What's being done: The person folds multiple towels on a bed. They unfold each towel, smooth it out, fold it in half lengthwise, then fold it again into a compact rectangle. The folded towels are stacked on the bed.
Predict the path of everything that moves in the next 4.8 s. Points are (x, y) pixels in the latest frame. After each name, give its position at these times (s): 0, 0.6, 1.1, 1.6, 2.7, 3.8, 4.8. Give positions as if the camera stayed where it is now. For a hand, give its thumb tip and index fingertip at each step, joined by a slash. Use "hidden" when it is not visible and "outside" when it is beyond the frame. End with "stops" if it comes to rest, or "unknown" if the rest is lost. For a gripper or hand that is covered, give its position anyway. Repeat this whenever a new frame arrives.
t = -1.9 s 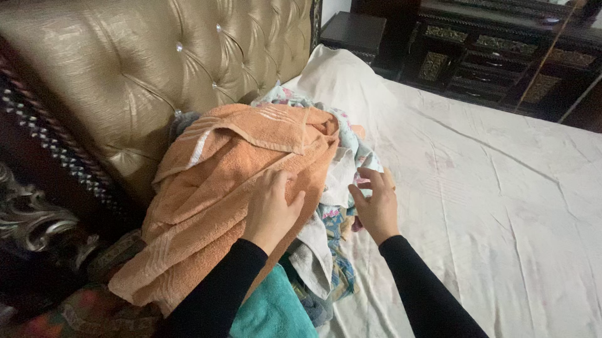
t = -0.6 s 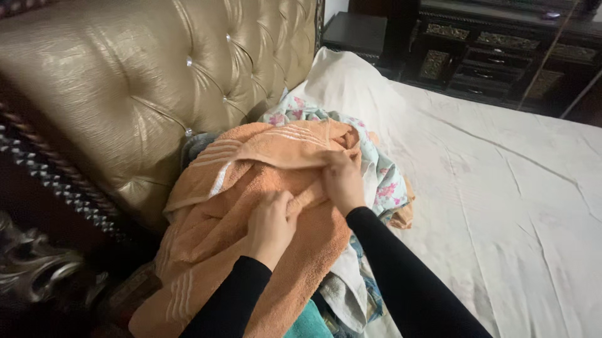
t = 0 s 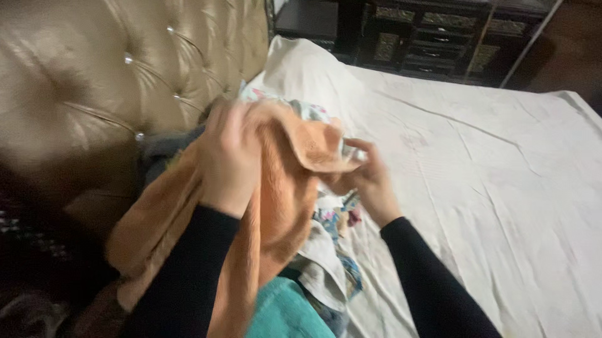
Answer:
orange towel with white stripes: (259, 202) (471, 191) (591, 265) (571, 260) (543, 230) outside (586, 224)
left hand: (249, 123)/(251, 111) outside (579, 269)/(595, 231) (551, 277)/(505, 263) (512, 259)/(515, 232) (535, 152)/(527, 154) outside
right hand: (353, 179)/(351, 144) (500, 177)/(494, 168) outside outside outside outside outside

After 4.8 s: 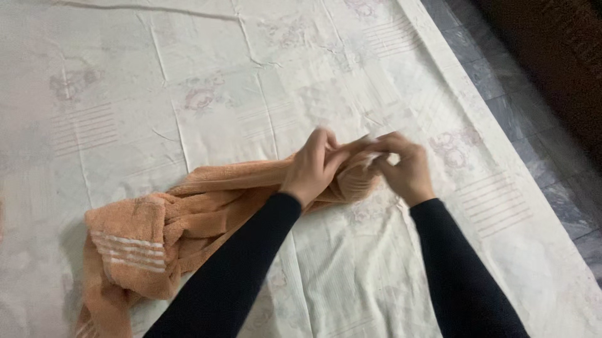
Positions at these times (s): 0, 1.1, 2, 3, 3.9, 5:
orange towel with white stripes: (212, 211) (273, 222) (282, 138) (312, 208) (308, 196) (291, 163)
left hand: (340, 155)/(330, 151) (153, 239)/(156, 231) (159, 150)/(147, 158) (267, 203)/(260, 210) (259, 202)/(251, 188) (205, 236)/(215, 231)
right hand: (377, 160)/(368, 147) (512, 134)/(515, 134) (529, 33)/(513, 17) (536, 123)/(529, 113) (530, 101)/(524, 86) (499, 154)/(485, 147)

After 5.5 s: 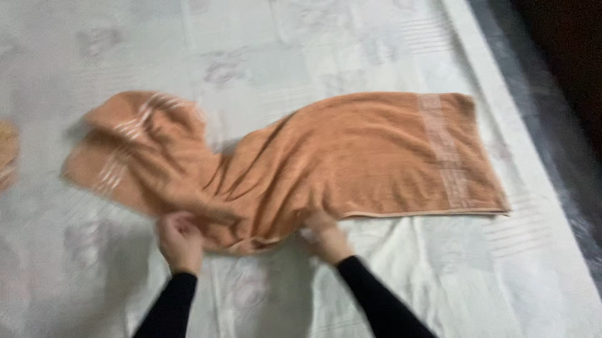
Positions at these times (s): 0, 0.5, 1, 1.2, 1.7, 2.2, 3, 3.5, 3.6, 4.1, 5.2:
orange towel with white stripes: (292, 169) (277, 176) (232, 177) (238, 149) (293, 152) (201, 157) (205, 184) (228, 175) (223, 171) (220, 179) (244, 182)
left hand: (197, 225)/(191, 221) (144, 175)/(162, 171) (128, 158)/(135, 138) (160, 169)/(152, 149) (219, 116)/(210, 112) (25, 225)/(33, 205) (176, 200)/(180, 184) (106, 211)/(88, 187) (102, 238)/(90, 208) (78, 247)/(64, 245) (82, 251)/(69, 260)
right hand: (315, 229)/(307, 213) (260, 247)/(255, 218) (172, 131)/(178, 107) (259, 107)/(260, 81) (296, 134)/(332, 114) (232, 114)/(247, 86) (138, 172)/(99, 142) (139, 237)/(92, 229) (137, 235)/(97, 221) (114, 267)/(96, 257) (315, 228)/(331, 240)

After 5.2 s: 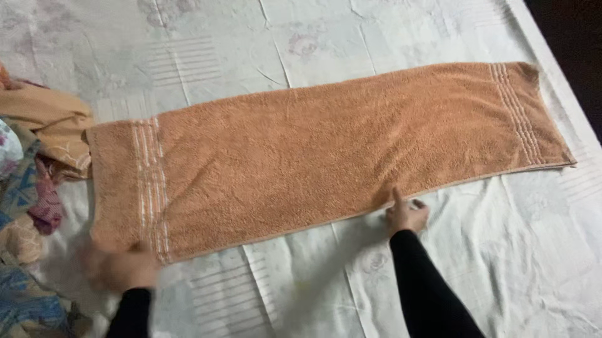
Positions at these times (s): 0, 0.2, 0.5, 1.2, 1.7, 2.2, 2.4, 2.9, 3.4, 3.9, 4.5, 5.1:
orange towel with white stripes: (320, 155) (327, 156) (335, 158) (398, 137) (408, 129) (402, 131) (368, 140) (320, 153) (257, 159) (246, 178) (144, 205) (200, 242)
left hand: (148, 241)/(132, 252) (256, 221)/(246, 202) (280, 213)/(264, 186) (424, 162)/(402, 134) (421, 136)/(399, 126) (357, 153)/(348, 155) (363, 152)/(335, 141) (288, 159)/(283, 165) (279, 188)/(255, 174) (227, 183)/(219, 179) (160, 206)/(150, 207) (174, 233)/(183, 219)
right hand: (394, 194)/(408, 204) (397, 182)/(401, 187) (403, 189)/(403, 189) (529, 134)/(518, 133) (484, 119)/(486, 113) (438, 146)/(456, 119) (444, 140)/(449, 130) (341, 128)/(345, 105) (355, 159)/(383, 131) (344, 149)/(342, 122) (230, 184)/(244, 157) (274, 214)/(281, 180)

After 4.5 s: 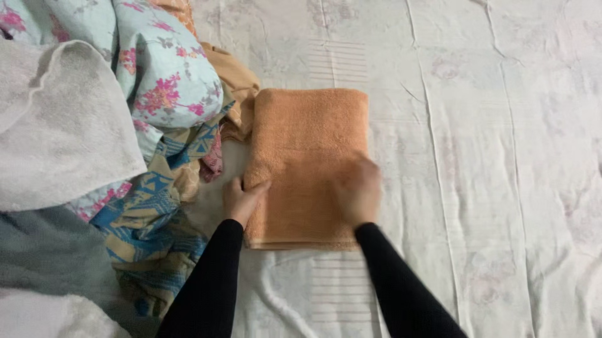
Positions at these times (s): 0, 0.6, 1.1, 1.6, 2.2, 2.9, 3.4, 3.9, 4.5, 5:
orange towel with white stripes: (307, 169) (333, 193) (507, 225) outside outside outside stops
off-white towel: (61, 127) (61, 127) (61, 127) (61, 127) (61, 127) (61, 127) (61, 127) (2, 130) (367, 75) (435, 175)
left hand: (264, 182)/(248, 182) (289, 205)/(284, 197) (445, 237)/(424, 223) outside/(582, 132) (580, 166)/(569, 157) (408, 235)/(403, 227) (113, 254)/(115, 246) outside (414, 207)/(475, 173) (446, 239)/(406, 179)
right hand: (332, 179)/(354, 158) (372, 213)/(375, 187) (535, 253)/(531, 220) outside outside (484, 264)/(483, 235) (249, 266)/(230, 237) (17, 222)/outside outside/(533, 29) (576, 237)/(569, 226)

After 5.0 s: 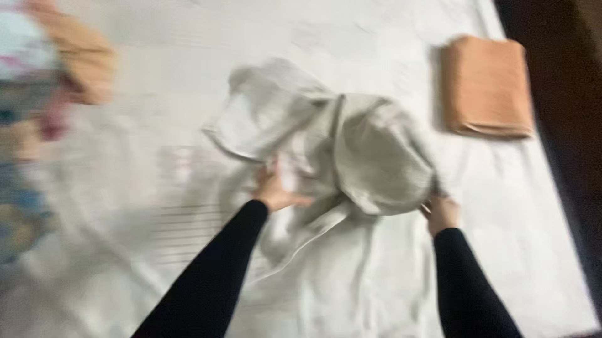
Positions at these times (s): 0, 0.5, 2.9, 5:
off-white towel: (325, 150) (353, 149) (273, 125) (313, 122)
left hand: (311, 202)/(278, 151) (167, 115)/(162, 113) (250, 120)/(256, 102) unknown
right hand: (432, 192)/(430, 184) (573, 154)/(551, 138) (422, 127)/(432, 115) (415, 180)/(414, 178)

